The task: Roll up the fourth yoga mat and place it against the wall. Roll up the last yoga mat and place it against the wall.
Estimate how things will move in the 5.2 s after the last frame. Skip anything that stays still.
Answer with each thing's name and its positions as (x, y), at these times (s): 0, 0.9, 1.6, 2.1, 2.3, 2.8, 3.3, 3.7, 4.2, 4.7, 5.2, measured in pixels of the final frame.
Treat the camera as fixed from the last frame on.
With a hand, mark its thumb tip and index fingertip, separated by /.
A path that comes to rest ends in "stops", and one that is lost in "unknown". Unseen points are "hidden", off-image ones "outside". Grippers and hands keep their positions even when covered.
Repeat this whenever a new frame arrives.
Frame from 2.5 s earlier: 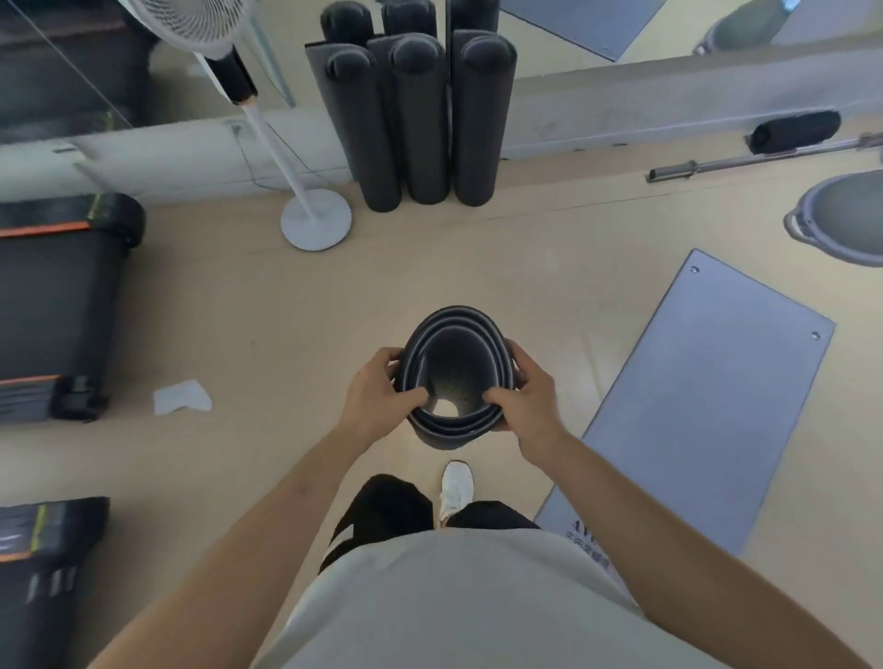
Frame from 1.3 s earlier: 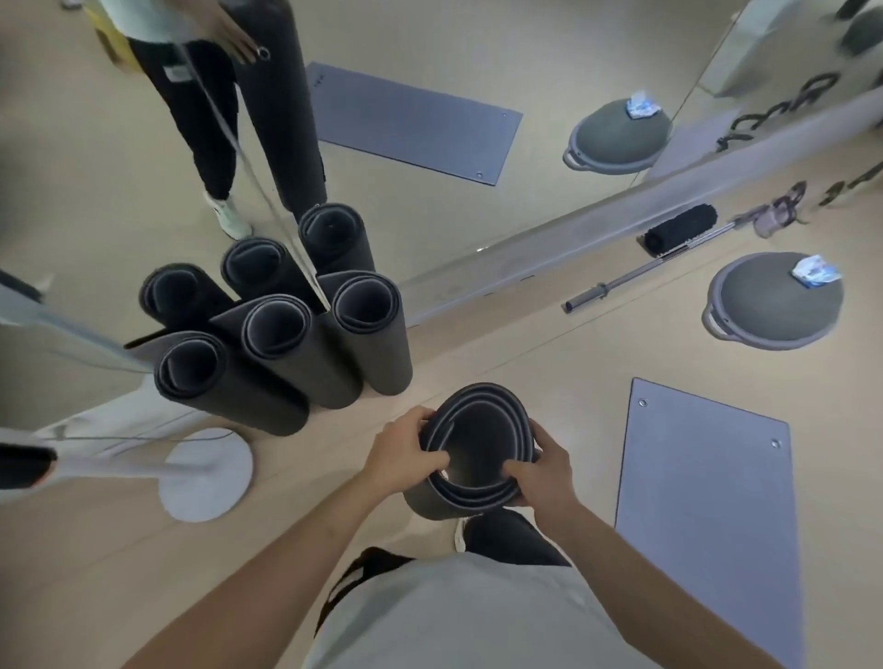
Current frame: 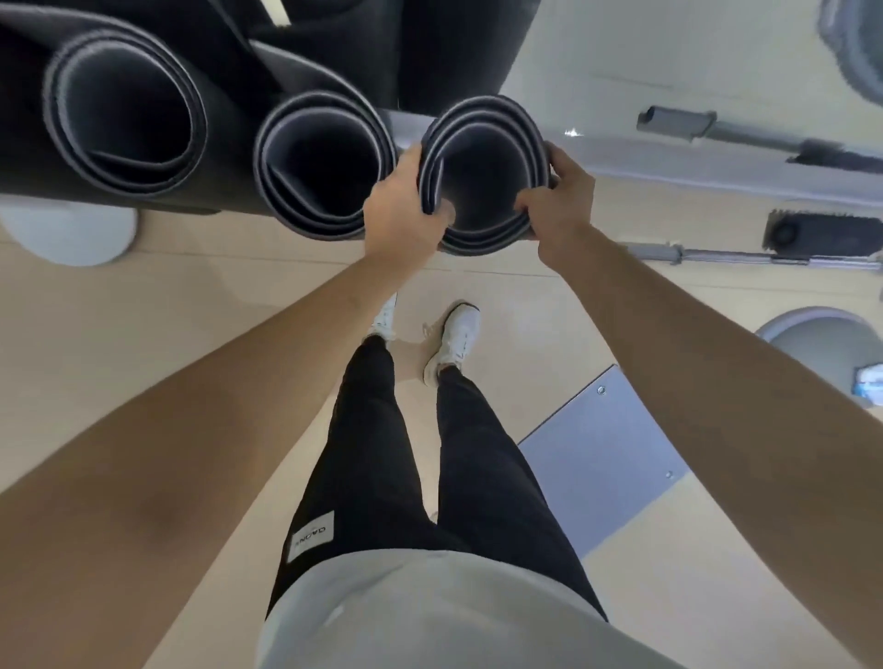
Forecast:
rolled black yoga mat: (483, 177) (454, 163) (454, 163) (454, 163) (454, 163) (454, 163) hidden hidden hidden hidden hidden
left hand: (439, 210)/(426, 157) (467, 270)/(480, 209) (539, 359)/(548, 347) (610, 538)/(611, 537) (559, 651)/(561, 659) outside outside outside outside outside outside
right hand: (521, 216)/(528, 153) (551, 213)/(570, 188) (628, 373)/(627, 352) (587, 652)/(596, 635) outside outside outside outside outside outside outside

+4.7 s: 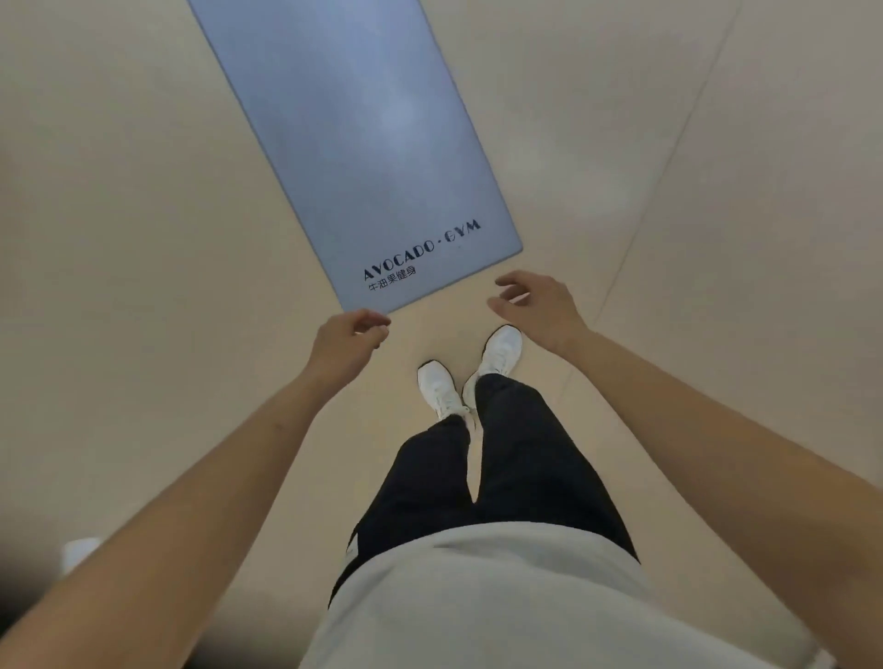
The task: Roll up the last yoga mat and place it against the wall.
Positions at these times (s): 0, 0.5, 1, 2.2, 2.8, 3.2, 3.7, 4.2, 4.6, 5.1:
blue yoga mat with black underside: (366, 131) (366, 131) (417, 257) (403, 218) (403, 223) (401, 228) (399, 226) (419, 270) (419, 270) (419, 260)
left hand: (384, 332)/(393, 326) (424, 303)/(419, 296) (425, 294)/(410, 279) (406, 271)/(396, 252) (409, 259)/(394, 237) (409, 261)/(385, 243) (407, 262)/(391, 263) (426, 296)/(406, 302) (429, 300)/(408, 284) (426, 281)/(413, 257)
right hand: (488, 299)/(495, 286) (445, 294)/(441, 278) (439, 296)/(434, 271) (417, 235)/(420, 222) (436, 257)/(430, 228) (426, 250)/(427, 222) (425, 252)/(441, 239) (438, 286)/(458, 280) (433, 276)/(455, 263) (446, 288)/(448, 257)

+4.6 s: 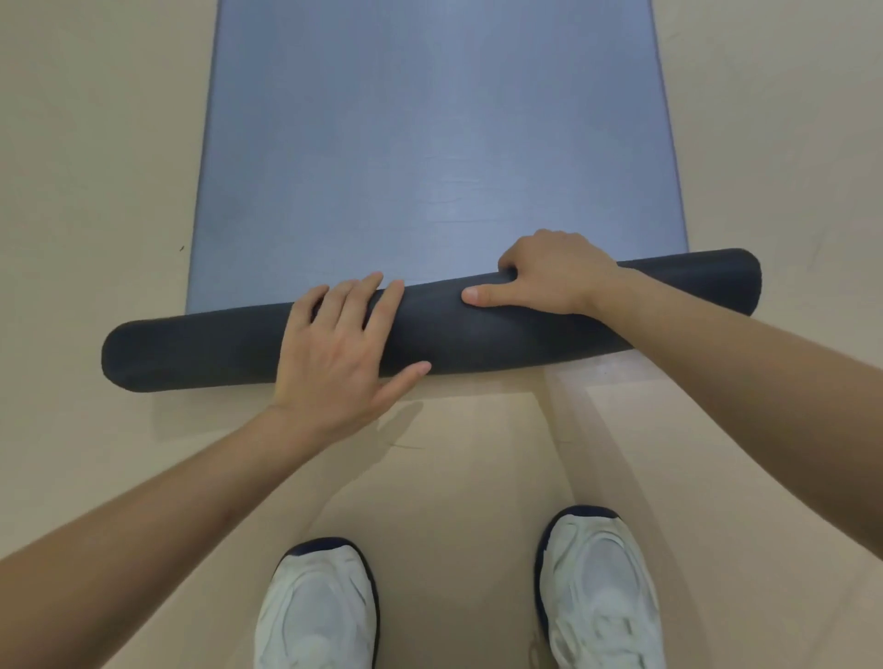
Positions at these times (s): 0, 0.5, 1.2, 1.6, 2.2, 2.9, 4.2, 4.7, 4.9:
blue yoga mat with black underside: (436, 248) (442, 235) (439, 174) (452, 133) (448, 96) (450, 63) (447, 293) (445, 261) (445, 249)
left hand: (420, 354)/(382, 285) (440, 291)/(426, 236) (437, 261)/(401, 204) (446, 161)/(410, 161) (437, 217)/(415, 131) (432, 173)/(431, 93) (450, 377)/(424, 310) (450, 266)/(435, 263) (436, 278)/(418, 259)
right hand: (462, 290)/(531, 289) (481, 342)/(517, 268) (478, 230)/(488, 216) (491, 217)/(533, 160) (480, 141)/(507, 91) (466, 178)/(502, 107) (483, 351)/(519, 331) (468, 351)/(499, 282) (470, 317)/(498, 259)

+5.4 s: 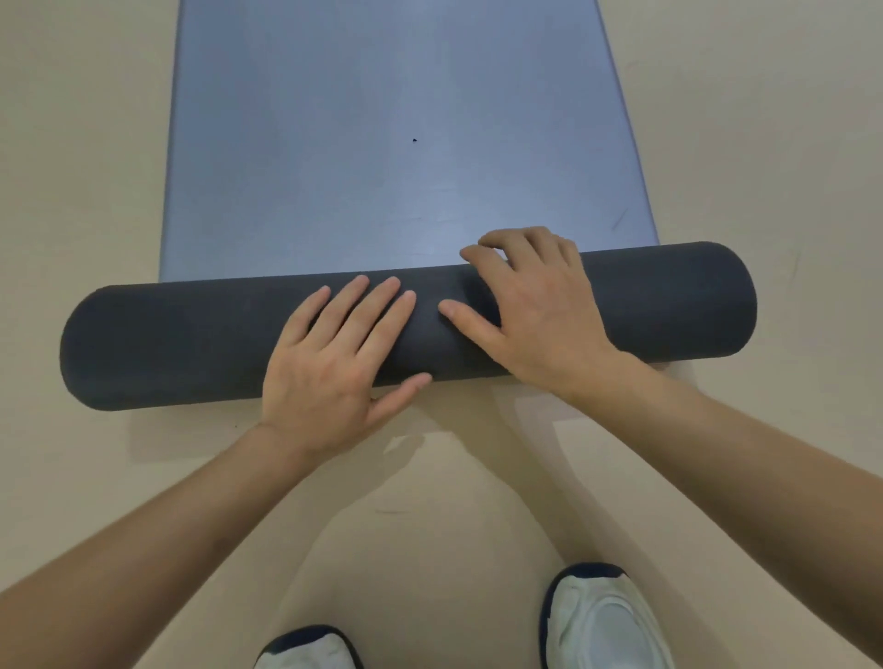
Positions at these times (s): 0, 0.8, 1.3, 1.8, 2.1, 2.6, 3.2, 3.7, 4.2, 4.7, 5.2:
blue yoga mat with black underside: (411, 269) (410, 163) (407, 135) (407, 135) (410, 259) (405, 325) (406, 282) (408, 249) (413, 207) (423, 163) (412, 220)
left hand: (419, 362)/(395, 291) (411, 243)/(397, 190) (417, 248)/(387, 132) (409, 233)/(396, 144) (393, 370)/(399, 279) (406, 401)/(388, 317) (410, 266)/(390, 258) (415, 314)/(396, 257) (425, 239)/(397, 176) (431, 205)/(417, 128) (434, 238)/(402, 206)
right hand: (448, 296)/(476, 254) (462, 211)/(483, 147) (436, 231)/(472, 144) (436, 233)/(466, 150) (437, 369)/(476, 301) (440, 398)/(468, 357) (461, 333)/(478, 267) (445, 254)/(459, 214) (452, 255)/(487, 192) (442, 223)/(483, 128) (447, 259)/(502, 203)

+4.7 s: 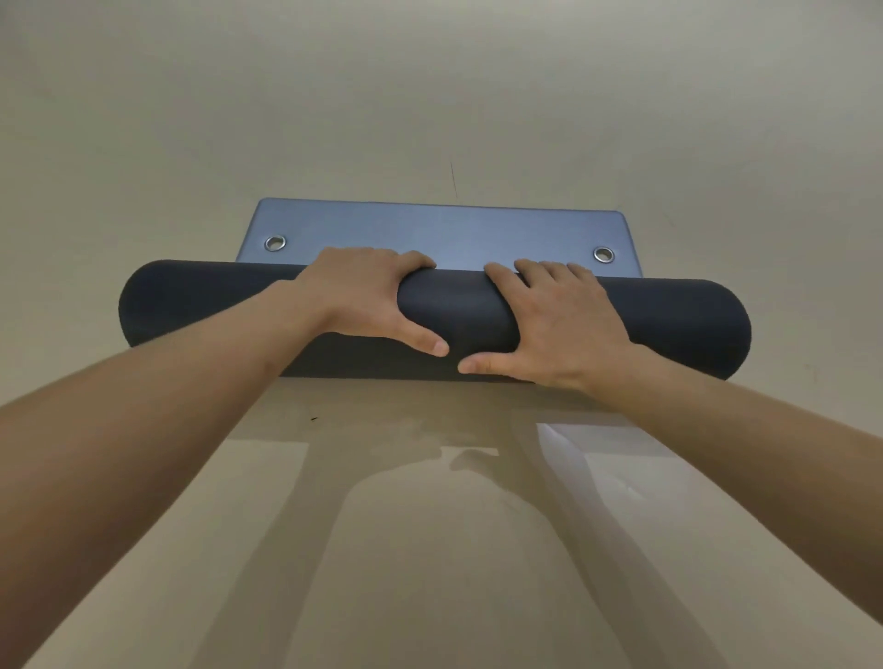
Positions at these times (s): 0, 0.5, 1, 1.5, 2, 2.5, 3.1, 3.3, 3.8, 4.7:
blue yoga mat with black underside: (439, 306) (430, 359) (415, 531) (406, 495) (402, 459) (402, 420) (403, 334) (408, 320) (418, 278) (467, 273)
left hand: (447, 345)/(433, 273) (451, 380)/(420, 343) (443, 564)/(404, 490) (425, 475)/(388, 419) (413, 428)/(399, 391) (419, 431)/(403, 371) (415, 295)/(403, 265) (470, 391)/(447, 335) (513, 335)/(502, 274) (572, 411)/(476, 358)
right hand: (458, 361)/(492, 273) (464, 399)/(513, 339) (455, 583)/(506, 505) (446, 453)/(470, 379) (442, 461)/(463, 387) (490, 415)/(505, 356) (535, 427)/(544, 315) (517, 408)/(527, 306) (538, 354)/(554, 287) (604, 386)/(605, 318)

